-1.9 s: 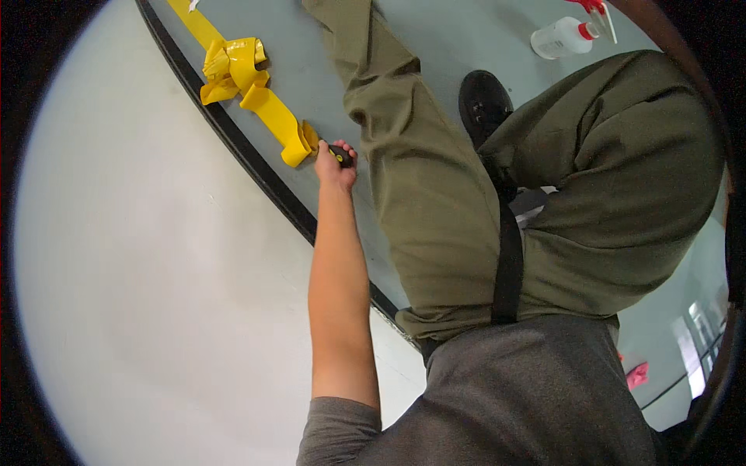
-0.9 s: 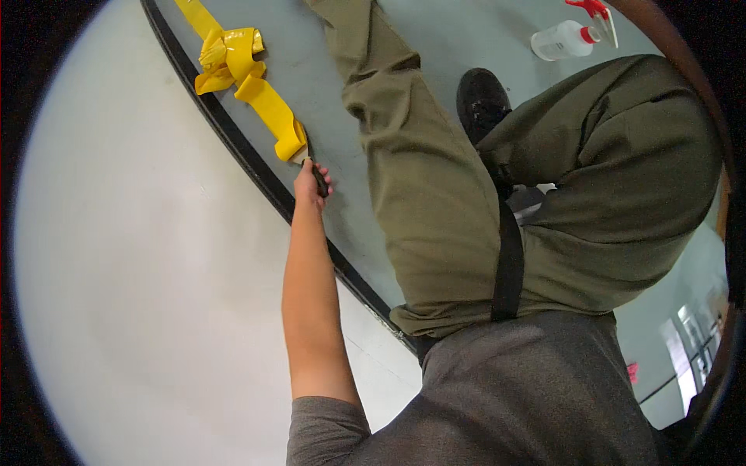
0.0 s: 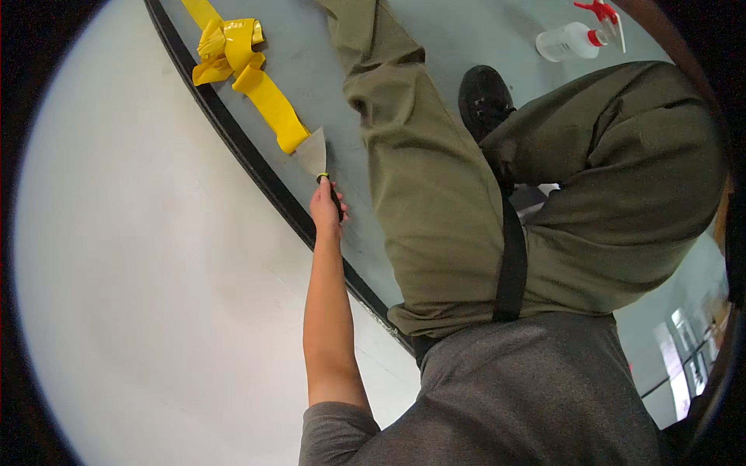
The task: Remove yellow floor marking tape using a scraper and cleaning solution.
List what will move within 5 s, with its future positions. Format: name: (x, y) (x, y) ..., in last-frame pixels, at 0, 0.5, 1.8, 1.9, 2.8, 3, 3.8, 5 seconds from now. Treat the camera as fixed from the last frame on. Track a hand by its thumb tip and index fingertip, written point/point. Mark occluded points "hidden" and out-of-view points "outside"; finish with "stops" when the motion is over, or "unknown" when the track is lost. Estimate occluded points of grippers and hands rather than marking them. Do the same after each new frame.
metal scraper with black and yellow handle: (323, 176) (293, 152) (300, 156) (303, 158) (312, 135) (327, 152) (296, 149) (318, 149)
left hand: (324, 178)/(336, 184) (291, 148)/(305, 156) (299, 158)/(310, 164) (301, 159)/(313, 165) (304, 133)/(320, 137) (321, 147)/(338, 154) (295, 146)/(307, 154) (317, 144)/(332, 148)

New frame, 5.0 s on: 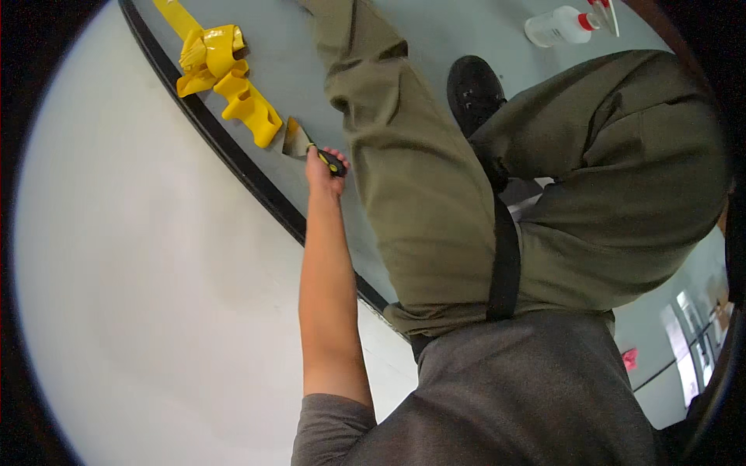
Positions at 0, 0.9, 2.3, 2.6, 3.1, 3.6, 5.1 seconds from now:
metal scraper with black and yellow handle: (312, 148) (270, 155) (314, 129) (289, 123) (308, 137) (249, 116) (260, 119)
yellow floor marking tape: (221, 71) (220, 70) (221, 69) (221, 71) (236, 50) (225, 65) (222, 62)
left hand: (311, 143)/(327, 147) (274, 156)/(284, 165) (310, 122)/(328, 128) (284, 113)/(302, 115) (304, 144)/(318, 151) (247, 112)/(257, 118) (257, 116)/(272, 121)

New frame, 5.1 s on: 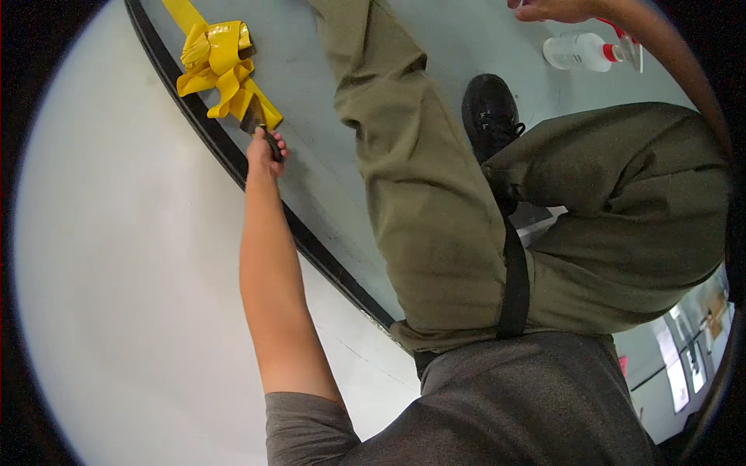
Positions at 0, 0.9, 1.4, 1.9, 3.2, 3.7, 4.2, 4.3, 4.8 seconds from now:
metal scraper with black and yellow handle: (261, 128) (326, 181) (308, 160) (303, 154) (280, 141) (281, 140) (286, 137) (271, 150) (274, 139)
yellow floor marking tape: (223, 66) (220, 73) (220, 73) (220, 73) (223, 69) (223, 67) (230, 62) (214, 80) (220, 70)
left hand: (258, 125)/(273, 130) (322, 180)/(337, 184) (303, 157)/(320, 164) (298, 151)/(315, 159) (279, 136)/(295, 142) (281, 139)/(295, 147) (278, 143)/(291, 152) (272, 143)/(285, 152) (271, 136)/(285, 146)
right hand: (525, 15)/(523, 5) (523, 8)/outside outside (514, 2)/outside (526, 6)/outside (526, 5)/outside (531, 10)/outside (520, 9)/outside (525, 9)/outside

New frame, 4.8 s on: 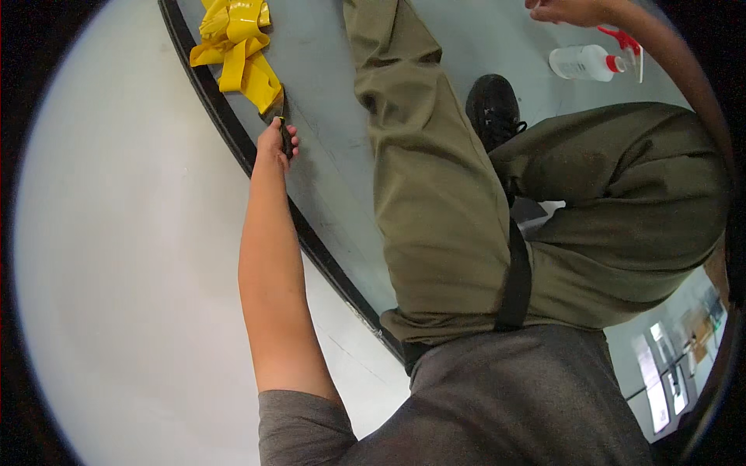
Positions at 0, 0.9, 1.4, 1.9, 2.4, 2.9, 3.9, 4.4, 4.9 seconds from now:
metal scraper with black and yellow handle: (280, 120) (284, 131) (307, 108) (287, 109) (291, 110) (280, 123) outside outside outside
yellow floor marking tape: (235, 45) (220, 57) (243, 40) (228, 48) (229, 47) (235, 43) (199, 69) stops
left hand: (277, 117)/(290, 127) (293, 126)/(306, 132) (307, 106)/(324, 115) (286, 100)/(304, 103) (295, 103)/(313, 109) (280, 122)/(292, 132) outside/(304, 3) unknown
right hand: (539, 18)/(537, 9) (536, 6)/outside (544, 15)/(543, 5) (537, 16)/(534, 6) (538, 14)/(535, 3) (537, 5)/outside outside/(351, 2) outside outside

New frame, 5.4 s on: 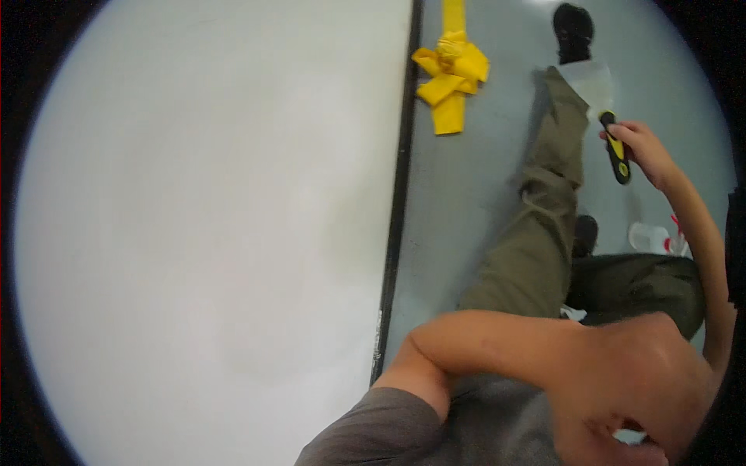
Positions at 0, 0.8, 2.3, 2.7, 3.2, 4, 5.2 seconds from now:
metal scraper with black and yellow handle: (607, 119) (599, 118) (434, 153) (443, 173) (436, 168) (460, 159) (450, 180)
yellow floor marking tape: (451, 76) (451, 76) (446, 76) (453, 78) (457, 78) (463, 81) (468, 80)
right hand: (613, 127)/(606, 135) (605, 129)/(599, 132) (597, 149)/(590, 154) (598, 157)/(592, 160) (597, 162)/(593, 165) (596, 166)/(591, 166) (600, 171)/(597, 171)

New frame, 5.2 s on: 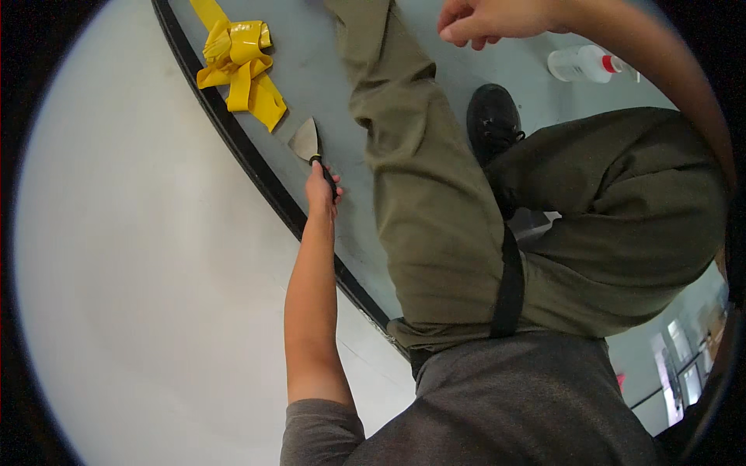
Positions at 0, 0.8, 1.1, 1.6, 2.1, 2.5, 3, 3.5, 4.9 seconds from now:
metal scraper with black and yellow handle: (316, 160) (324, 170) (310, 173) (335, 175) (342, 206) (358, 205) (361, 219) (377, 224) (373, 228)
clear spray bottle with red trigger: (587, 63) (587, 63) (587, 63) (601, 66) (601, 70) hidden (387, 140) (397, 212) (346, 225)
left hand: (313, 159)/(327, 166) (331, 174)/(343, 177) (319, 176)/(331, 181) (328, 182)/(339, 190) (344, 211)/(354, 214) (359, 210)/(369, 211) (369, 223)/(380, 221) (378, 227)/(390, 225) (375, 232)/(386, 230)
right hand: (447, 35)/(452, 34) outside unknown

